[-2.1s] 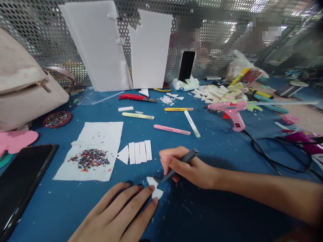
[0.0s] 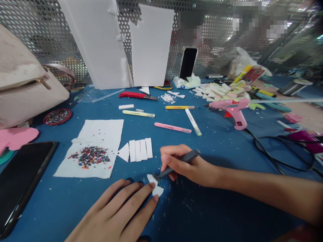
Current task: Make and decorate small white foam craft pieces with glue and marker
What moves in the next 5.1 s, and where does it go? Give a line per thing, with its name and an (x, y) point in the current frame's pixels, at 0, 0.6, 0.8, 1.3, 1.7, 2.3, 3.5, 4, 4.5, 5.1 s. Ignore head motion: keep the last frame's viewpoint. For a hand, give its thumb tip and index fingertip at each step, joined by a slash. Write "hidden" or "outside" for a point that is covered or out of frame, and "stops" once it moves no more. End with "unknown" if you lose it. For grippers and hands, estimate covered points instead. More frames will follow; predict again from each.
right hand: (159, 160)/(165, 174) (160, 160)/(164, 173) (161, 159)/(166, 174) (161, 157)/(166, 175) (161, 157)/(167, 175) (161, 156)/(166, 175) (161, 156)/(166, 174) (162, 156)/(166, 173) (162, 154)/(167, 172) (162, 153)/(167, 171)

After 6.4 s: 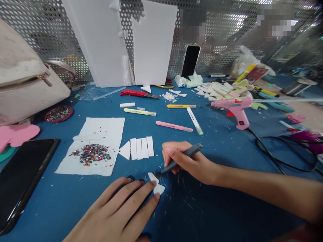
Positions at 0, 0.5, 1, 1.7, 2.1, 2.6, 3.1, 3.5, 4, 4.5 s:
dark gray marker: (181, 160) (182, 161) (181, 161) (182, 160) (185, 158) (214, 160) (239, 151) (199, 158) (186, 154) (176, 159)
left hand: (147, 227)/(159, 198) (149, 230)/(159, 199) (146, 224)/(158, 198) (148, 225)/(159, 197) (150, 225)/(162, 197) (146, 221)/(163, 199) (147, 215)/(164, 196) (149, 221)/(165, 198) (148, 230)/(163, 201) (152, 220)/(160, 200)
right hand: (166, 148)/(170, 169) (165, 151)/(170, 171) (165, 153)/(170, 172) (166, 149)/(170, 170) (170, 144)/(172, 165) (200, 146)/(195, 166) (230, 141)/(211, 150) (180, 158)/(174, 150) (169, 135)/(168, 156) (157, 154)/(169, 166)

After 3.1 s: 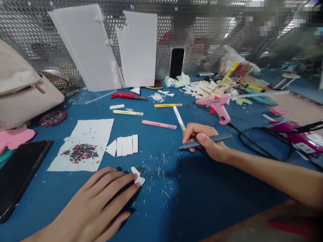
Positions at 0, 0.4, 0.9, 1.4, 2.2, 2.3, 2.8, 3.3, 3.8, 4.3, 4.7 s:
dark gray marker: (205, 142) (168, 149) (159, 146) (152, 152) stops
left hand: (125, 203)/(142, 186) (125, 207)/(142, 187) (123, 213)/(141, 191) (129, 207)/(139, 190) (124, 205)/(139, 190) (124, 205)/(139, 190) (123, 205)/(139, 191) (124, 206)/(139, 190) (124, 206)/(139, 191) (131, 210)/(140, 190) (130, 208)/(139, 190)
right hand: (196, 133)/(186, 143) (152, 150)/(148, 144) (145, 131)/(145, 150) (135, 149)/(147, 159) (136, 154)/(150, 159) (135, 154)/(151, 159) (135, 155)/(152, 161) (134, 151)/(147, 160) (135, 151)/(144, 159) (134, 150)/(144, 159) (135, 152)/(147, 161)

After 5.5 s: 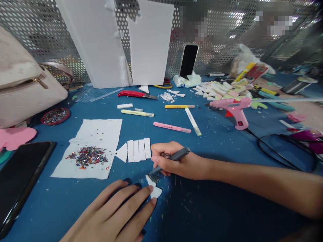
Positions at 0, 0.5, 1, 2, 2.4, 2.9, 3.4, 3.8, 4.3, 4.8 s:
right hand: (150, 161)/(164, 169) (150, 164)/(162, 169) (150, 164)/(161, 171) (151, 164)/(163, 176) (151, 163)/(162, 176) (150, 163)/(160, 174) stops

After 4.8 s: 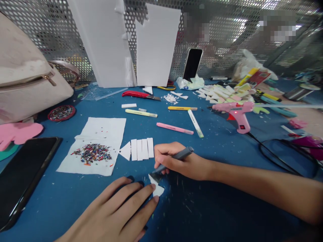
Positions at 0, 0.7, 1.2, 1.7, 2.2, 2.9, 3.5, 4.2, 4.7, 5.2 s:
right hand: (155, 161)/(163, 172) (155, 159)/(164, 173) (155, 160)/(164, 173) (155, 158)/(163, 172) (155, 157)/(163, 172) (156, 154)/(164, 171) (156, 155)/(164, 171) (158, 153)/(167, 173) (157, 153)/(165, 171) (158, 150)/(166, 171)

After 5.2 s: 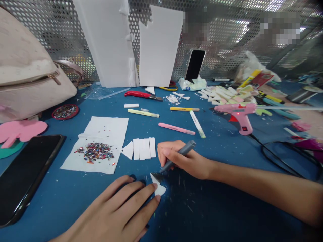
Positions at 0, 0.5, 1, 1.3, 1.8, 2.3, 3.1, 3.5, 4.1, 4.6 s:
dark gray marker: (178, 157) (177, 157) (178, 157) (178, 157) (182, 151) (179, 163) (178, 160) (179, 161) (180, 162) (188, 163)
left hand: (153, 219)/(161, 200) (152, 223)/(161, 202) (153, 219)/(161, 199) (152, 223)/(160, 203) (154, 225)/(165, 202) (154, 237)/(170, 211) outside/(171, 215) outside/(173, 215) outside/(167, 208) (155, 237)/(165, 206)
right hand: (160, 150)/(168, 170) (161, 149)/(168, 170) (161, 148)/(169, 169) (161, 147)/(168, 169) (160, 150)/(156, 153) (160, 166)/(153, 170) (159, 161)/(153, 164) (159, 162)/(153, 165) (159, 160)/(160, 168) (167, 158)/(162, 159)

